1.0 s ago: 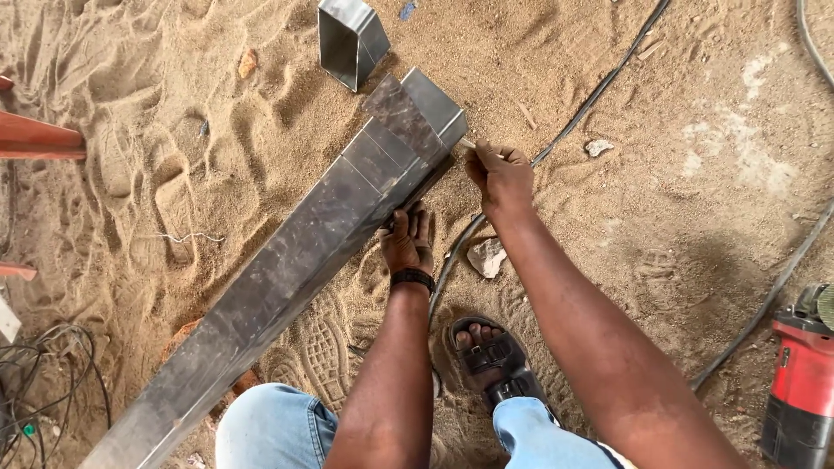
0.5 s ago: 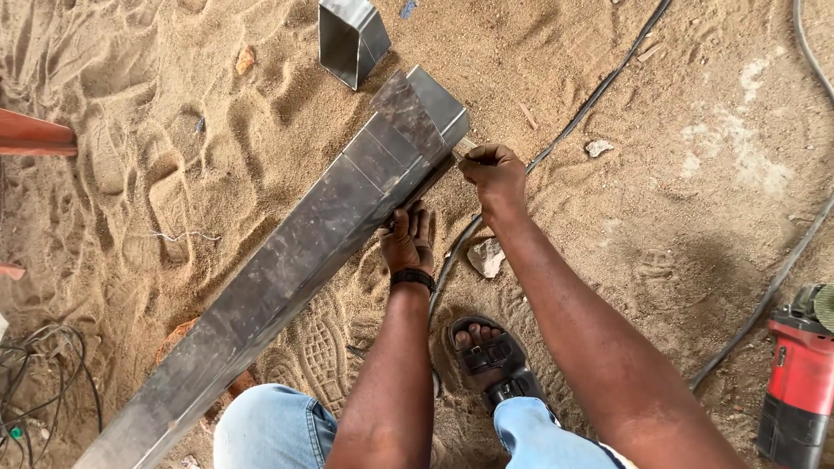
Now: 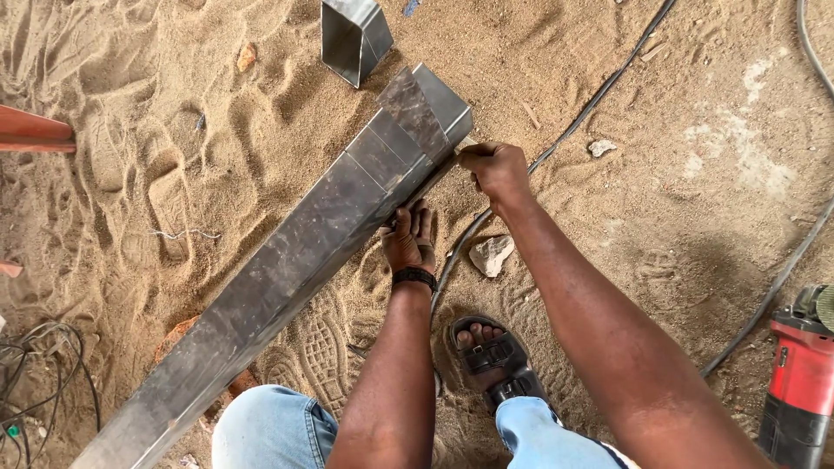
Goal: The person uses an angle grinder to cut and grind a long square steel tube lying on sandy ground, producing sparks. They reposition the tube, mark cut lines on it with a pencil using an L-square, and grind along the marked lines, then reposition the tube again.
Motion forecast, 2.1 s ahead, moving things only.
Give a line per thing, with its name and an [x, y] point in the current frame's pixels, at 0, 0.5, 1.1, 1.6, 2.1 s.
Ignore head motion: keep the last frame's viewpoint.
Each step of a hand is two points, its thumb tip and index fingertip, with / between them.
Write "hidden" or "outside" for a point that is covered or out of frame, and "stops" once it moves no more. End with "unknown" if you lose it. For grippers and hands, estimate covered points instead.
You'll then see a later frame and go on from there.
small white marking pencil: [460, 151] [458, 152] [455, 107] [459, 148] [439, 107]
right hand: [461, 163]/[459, 157] [461, 159]/[460, 157] [461, 119]/[465, 120] [463, 154]/[461, 157] [451, 117]/[453, 117]

